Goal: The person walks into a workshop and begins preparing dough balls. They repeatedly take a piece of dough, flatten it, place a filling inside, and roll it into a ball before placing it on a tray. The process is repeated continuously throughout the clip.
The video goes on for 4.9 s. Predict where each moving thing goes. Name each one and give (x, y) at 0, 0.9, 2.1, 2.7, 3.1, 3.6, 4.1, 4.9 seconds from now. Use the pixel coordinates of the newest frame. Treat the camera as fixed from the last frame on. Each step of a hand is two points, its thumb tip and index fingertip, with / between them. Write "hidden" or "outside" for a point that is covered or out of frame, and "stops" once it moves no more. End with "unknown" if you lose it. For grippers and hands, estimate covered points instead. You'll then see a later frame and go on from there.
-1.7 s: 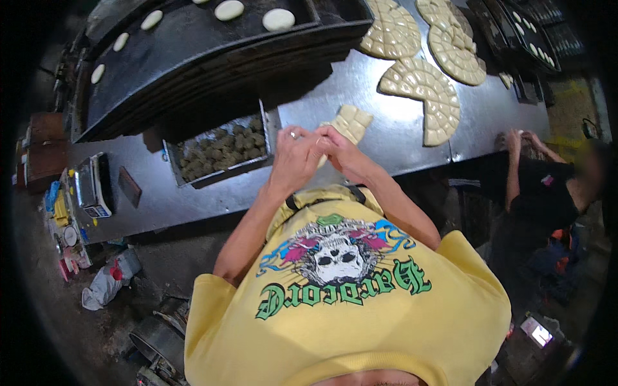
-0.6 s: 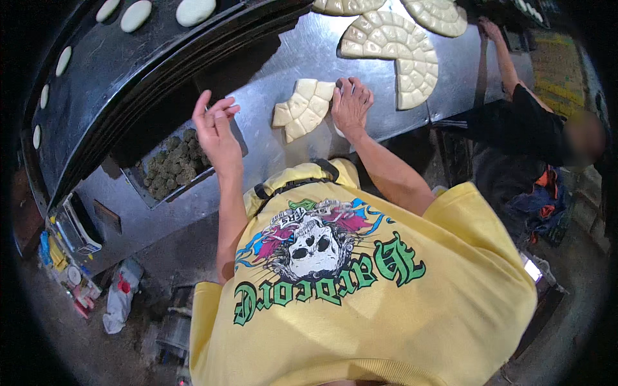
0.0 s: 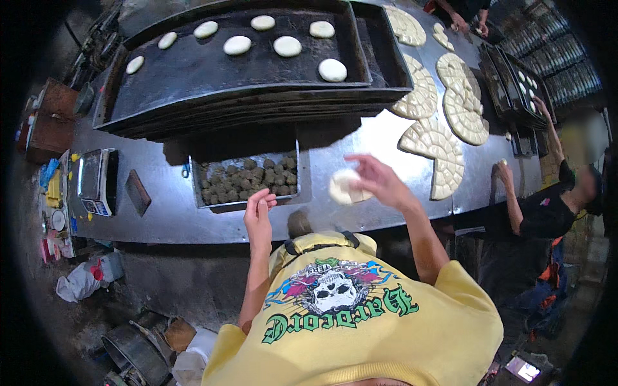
pale dough piece: (345, 186) (265, 76) stops
pale dough piece: hidden (382, 168) (213, 205) (232, 186) (247, 189) (262, 181) (268, 184) (337, 198)
left hand: (261, 198)/(266, 190) (291, 183)/(296, 178) (208, 202)/(205, 194) (225, 171)/(235, 171) (250, 193)/(255, 176) (250, 174)/(263, 163) (249, 176)/(272, 162) (356, 183)/(347, 192)
right hand: (350, 168)/(349, 155) (383, 169)/(385, 159) (258, 174)/(255, 164) (225, 195)/(221, 177) (244, 182)/(246, 174) (265, 179)/(266, 172) (271, 185)/(276, 177) (351, 181)/(346, 177)

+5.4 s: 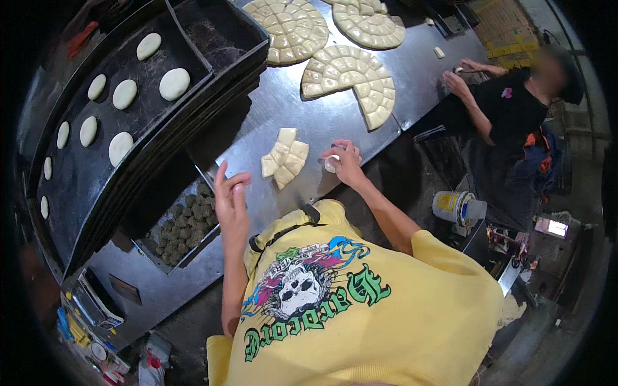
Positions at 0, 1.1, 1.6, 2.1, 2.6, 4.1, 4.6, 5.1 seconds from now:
pale dough piece: (331, 164) (294, 211) (79, 189) stops
pale dough piece: hidden hidden hidden hidden (299, 144) (174, 252) (163, 243) (160, 250)
left hand: (241, 185)/(227, 164) (203, 226)/(208, 215) (154, 273)/(156, 263) (146, 254)/(150, 245) (203, 237)/(208, 228) (155, 249)/(166, 239) (161, 260)/(148, 239) (145, 254)/(148, 238)
right hand: (330, 156)/(327, 151) (291, 208)/(287, 195) (82, 236)/(74, 219) (261, 183)/(262, 177) (298, 148)/(307, 143) (167, 267)/(159, 257) (158, 252)/(155, 237) (159, 269)/(155, 256)

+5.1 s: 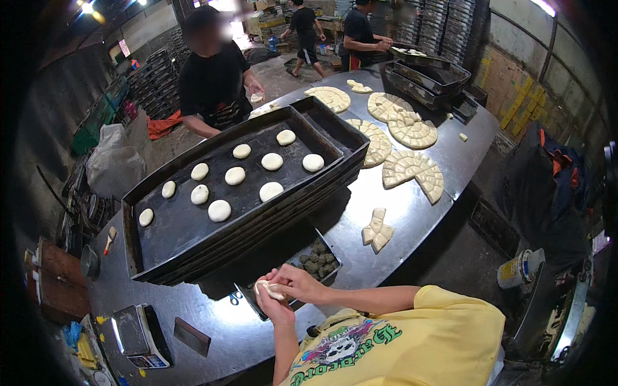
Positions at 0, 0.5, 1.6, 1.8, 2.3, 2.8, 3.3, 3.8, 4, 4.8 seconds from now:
pale dough piece: (269, 289) (324, 261) (402, 227) (404, 232) (402, 236) (402, 240) (184, 239) (177, 235) stops
pale dough piece: hidden hidden hidden hidden hidden hidden hidden hidden (379, 213) (396, 189)
left hand: (257, 284)/(264, 274) (315, 254)/(321, 245) (397, 222)/(383, 206) (366, 233)/(357, 227) (340, 225)/(337, 224) (349, 258)/(351, 254) (272, 324)/(273, 317) (271, 309)/(273, 304) (286, 292)/(290, 287) (356, 264)/(354, 259)
right hand: (275, 292)/(273, 282) (325, 254)/(326, 254) (401, 223)/(397, 222) (399, 225)/(396, 221) (386, 214)/(385, 205) (401, 238)/(401, 231) (191, 244)/(183, 235) (306, 316)/(299, 313) (364, 252)/(362, 251) (391, 191)/(395, 190)

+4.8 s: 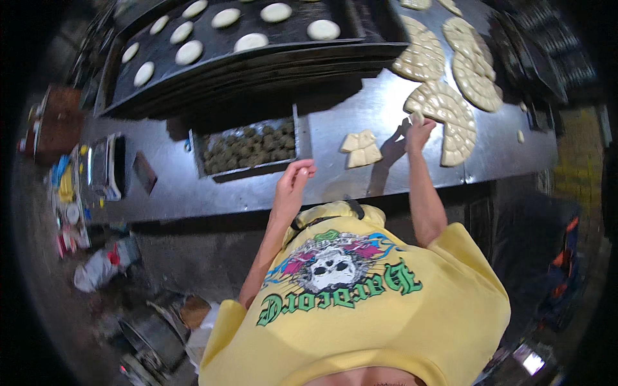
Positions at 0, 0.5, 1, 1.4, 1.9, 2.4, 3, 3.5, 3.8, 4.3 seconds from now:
pale dough piece: (416, 119) (229, 181) (206, 165) (213, 158) (211, 140) (255, 153) (312, 146) (353, 149) (375, 157) (390, 163)
left hand: (306, 169)/(311, 161) (233, 175)/(234, 168) (207, 159)/(217, 154) (221, 149)/(231, 144) (210, 145)/(210, 124) (248, 136)/(262, 137) (308, 145)/(310, 128) (356, 131)/(348, 141) (377, 155)/(379, 113) (310, 124)/(300, 111)
right hand: (410, 116)/(416, 119) (251, 170)/(248, 160) (219, 161)/(221, 145) (219, 161)/(220, 153) (215, 140)/(219, 130) (258, 168)/(257, 154) (316, 152)/(315, 139) (348, 130)/(344, 123) (376, 149)/(367, 146) (384, 144)/(385, 132)

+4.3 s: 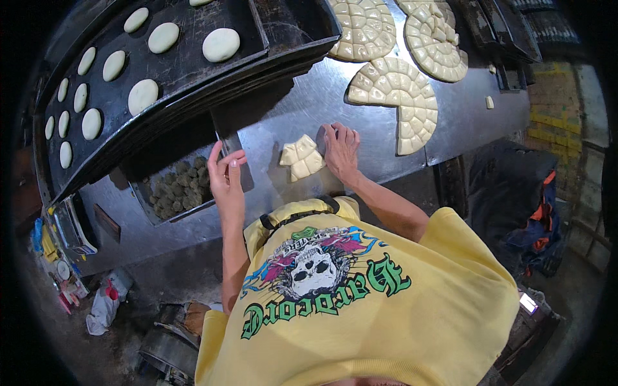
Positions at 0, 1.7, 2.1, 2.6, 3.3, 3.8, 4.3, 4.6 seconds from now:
pale dough piece: (338, 162) (48, 177) stops
pale dough piece: hidden hidden hidden (308, 140) (339, 95) (173, 215) (159, 221) (162, 208)
left hand: (234, 161)/(221, 145) (141, 263)/(141, 253) (148, 227)/(153, 216) (208, 197)/(216, 188) (251, 192)/(250, 177) (165, 214)/(168, 206) (156, 220)/(159, 212) (154, 196)/(165, 192)
right hand: (329, 140)/(328, 127) (49, 195)/(53, 178) (201, 220)/(202, 212) (327, 143)/(329, 136) (328, 97)/(335, 92) (195, 182)/(185, 167) (210, 174)/(208, 165) (159, 215)/(155, 204)

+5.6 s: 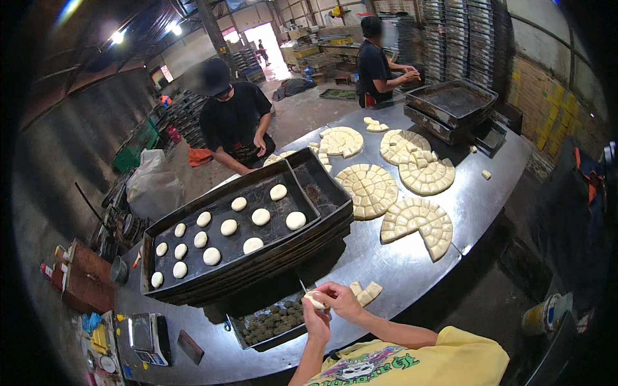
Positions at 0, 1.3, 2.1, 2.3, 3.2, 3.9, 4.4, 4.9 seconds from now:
pale dough piece: (315, 299) (332, 293) (387, 277) (395, 280) (397, 281) (316, 205) stops
pale dough piece: (355, 289) (355, 289) (355, 289) (355, 289) (347, 294) (280, 343) (241, 339) (266, 325)
dark filling ball: hidden hidden hidden hidden hidden hidden (298, 306) (265, 317)
left hand: (303, 300)/(314, 290) (314, 285)/(329, 289) (362, 264)/(338, 252) (346, 273)/(337, 264) (349, 294)/(340, 291) (276, 338)/(278, 336) (234, 336)/(240, 333) (258, 317)/(265, 313)
right hand: (317, 296)/(315, 293) (331, 289)/(328, 288) (387, 272)/(386, 274) (393, 274)/(392, 273) (396, 285)/(399, 273) (305, 226)/(302, 219) (297, 309)/(292, 302) (261, 320)/(260, 309)

